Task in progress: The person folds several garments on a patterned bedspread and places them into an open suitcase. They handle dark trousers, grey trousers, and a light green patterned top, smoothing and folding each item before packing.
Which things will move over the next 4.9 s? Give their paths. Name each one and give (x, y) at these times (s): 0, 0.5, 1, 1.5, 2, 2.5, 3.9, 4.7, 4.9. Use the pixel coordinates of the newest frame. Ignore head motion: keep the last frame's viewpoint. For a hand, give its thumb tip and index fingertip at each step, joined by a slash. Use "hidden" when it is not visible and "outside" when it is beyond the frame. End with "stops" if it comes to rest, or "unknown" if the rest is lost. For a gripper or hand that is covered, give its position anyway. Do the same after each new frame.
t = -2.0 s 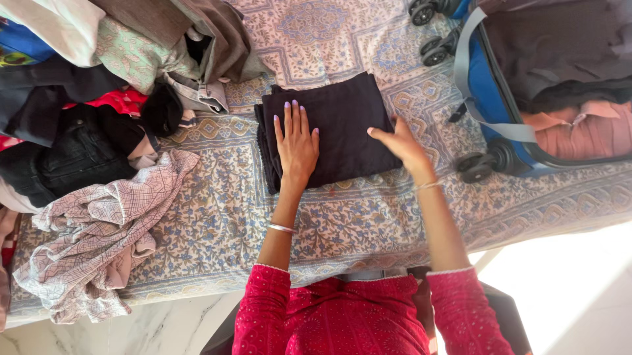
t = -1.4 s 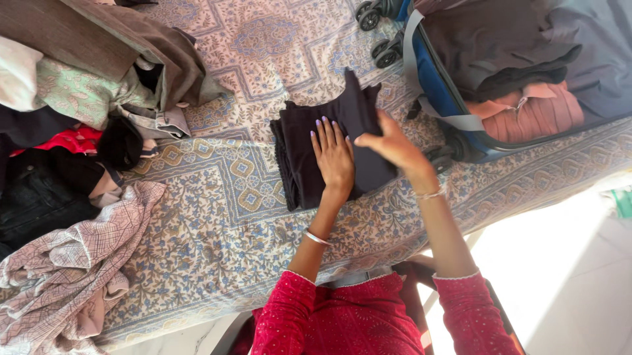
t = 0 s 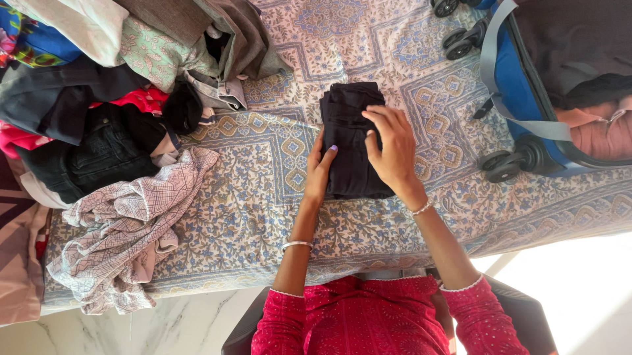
dark navy trousers: (355, 138) (354, 143) (357, 145) (438, 124) (426, 122) (380, 128) (363, 112) (357, 124) (367, 123)
left hand: (335, 146)/(327, 125) (342, 157)/(318, 128) (355, 151)/(335, 134) (441, 146)/(400, 107) (340, 126)/(298, 107) (329, 126)/(313, 119) (311, 106)/(299, 120) (312, 112)/(291, 111) (315, 108)/(293, 119)
right hand: (371, 129)/(366, 110) (335, 135)/(336, 104) (387, 146)/(393, 133) (478, 116)/(449, 110) (478, 130)/(443, 124) (438, 115)/(429, 112) (417, 110)/(436, 97) (395, 110)/(407, 91) (412, 110)/(436, 110)

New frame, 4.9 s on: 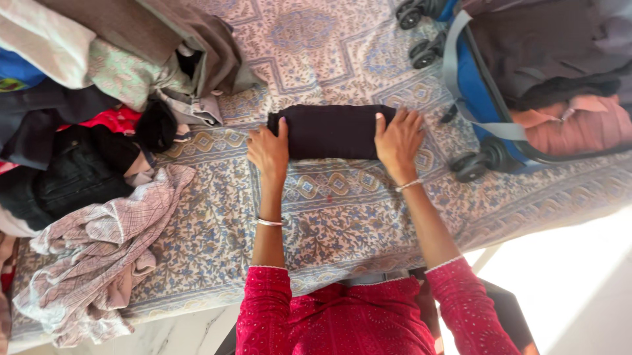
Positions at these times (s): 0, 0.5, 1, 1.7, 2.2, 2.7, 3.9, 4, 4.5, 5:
dark navy trousers: (333, 131) (363, 127) (590, 81) (574, 109) (572, 106) (562, 107) (554, 120) stops
grey trousers: (173, 41) (173, 41) (173, 41) (173, 41) (173, 41) (173, 41) (173, 41) (173, 41) outside (183, 36)
light green patterned top: (109, 67) (109, 67) (109, 67) (109, 67) (109, 67) (109, 67) (109, 67) (109, 67) (109, 67) (77, 35)
left hand: (283, 119)/(263, 131) (286, 118)/(299, 124) (516, 71)/(495, 66) (500, 106)/(500, 105) (556, 136)/(555, 89) (532, 152)/(544, 97) (217, 129)/(185, 102) (178, 124)/(137, 101) (120, 140)/(67, 115) (140, 96)/(115, 85)
right hand: (378, 114)/(401, 112) (433, 107)/(425, 117) outside (618, 90)/(626, 89) (552, 125)/(593, 87) (534, 128)/(580, 87) (279, 117)/(270, 94) (238, 118)/(222, 94) (130, 50)/(119, 28) (250, 79)/(247, 79)

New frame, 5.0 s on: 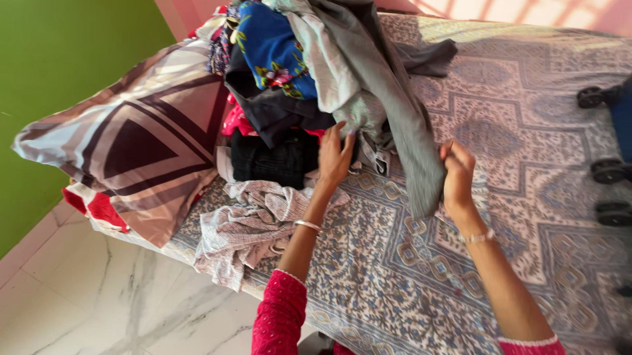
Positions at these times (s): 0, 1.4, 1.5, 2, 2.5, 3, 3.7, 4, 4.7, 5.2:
grey trousers: (400, 108) (476, 224) (471, 238) (470, 247) (456, 243) (417, 226) (407, 239) (405, 238) (436, 230) (438, 226)
light green patterned top: (338, 79) (390, 86) stops
left hand: (354, 133)/(342, 118) (500, 259)/(520, 250) (500, 300)/(518, 301) (512, 184)/(517, 179) (517, 219)/(515, 203) (386, 186)/(386, 182) (339, 201)/(345, 200) (340, 199)/(346, 199) (360, 189)/(359, 172) (402, 156)/(391, 169)
right hand: (445, 164)/(444, 163) (554, 257)/(529, 248) (570, 262)/(542, 250) (605, 273)/(566, 256) (581, 273)/(574, 267) (529, 229)/(518, 213) (471, 183)/(476, 169) (457, 198)/(459, 174) outside (592, 244)/(598, 235)

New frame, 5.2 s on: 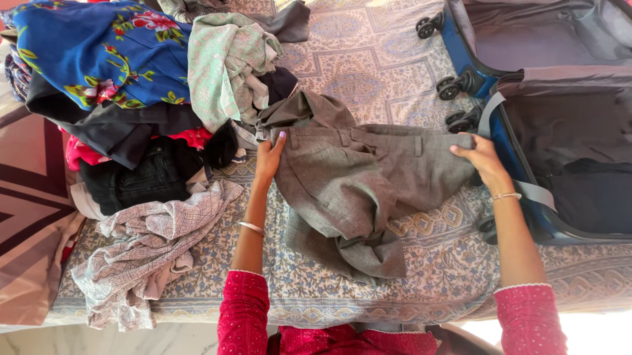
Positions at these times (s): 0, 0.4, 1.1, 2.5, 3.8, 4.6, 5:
grey trousers: (351, 182) (349, 179) (349, 195) (418, 191) (364, 203) (380, 160) (372, 174)
left hand: (285, 135)/(283, 150) (293, 124)/(291, 128) (384, 170)/(381, 172) (374, 189)/(364, 168) (308, 175)/(303, 168) (297, 101)/(299, 97) (310, 111)/(313, 123)
right hand: (452, 148)/(455, 139) (467, 112)/(466, 122) (391, 168)/(397, 168) (524, 165)/(531, 154) (454, 193)/(449, 196) (500, 176)/(501, 157) (470, 185)/(469, 170)

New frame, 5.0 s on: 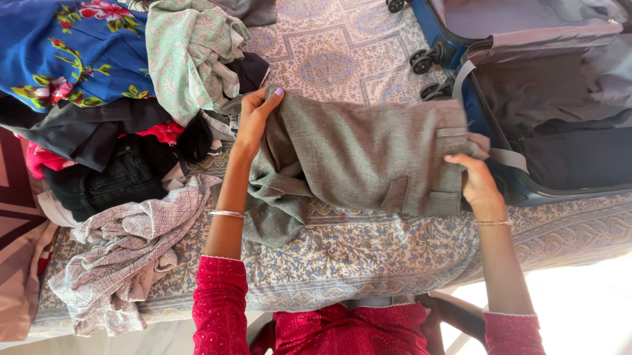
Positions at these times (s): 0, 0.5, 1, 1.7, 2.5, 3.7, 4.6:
grey trousers: (351, 153) (353, 154) (341, 126) (333, 143) (349, 156) (348, 159) (337, 168)
left hand: (280, 91)/(285, 103) (282, 100)/(286, 103) (248, 81)/(248, 64) (286, 181)/(285, 173) (333, 199)/(340, 197) (188, 184)/(183, 165) (133, 176)/(130, 162)
right hand: (449, 157)/(449, 142) (447, 148)/(451, 133) (443, 108)/(455, 87) (452, 145)/(439, 140) (464, 143)/(457, 114) (333, 151)/(338, 142) (271, 182)/(263, 160)

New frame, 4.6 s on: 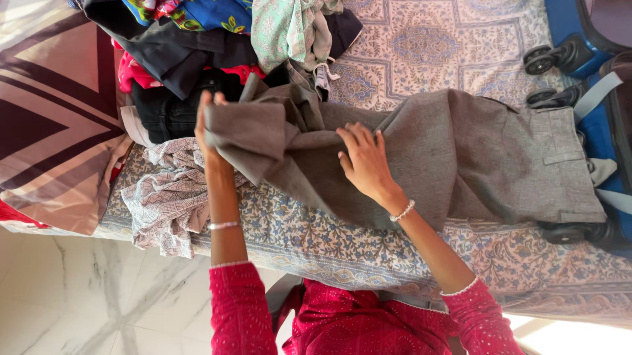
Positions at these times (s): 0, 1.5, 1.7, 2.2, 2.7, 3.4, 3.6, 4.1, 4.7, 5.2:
grey trousers: (405, 158) (385, 157) (392, 154) (396, 160) (405, 159) stops
left hand: (207, 107)/(206, 92) (212, 141)/(205, 124) (300, 161)/(301, 146) (391, 236)/(389, 183) (365, 223)/(390, 192) (336, 155)/(325, 132) (317, 142)/(310, 123) (388, 184)/(375, 142) (401, 239)/(408, 209) (385, 236)/(388, 232)
right hand: (340, 153)/(340, 128) (380, 116)/(382, 93) (458, 119)/(465, 101) (504, 127)/(533, 121) (561, 129)/(570, 109) (510, 189)/(543, 164) (509, 196)/(541, 167) (438, 187)/(472, 153) (459, 243)/(468, 199) (495, 242)/(494, 234)

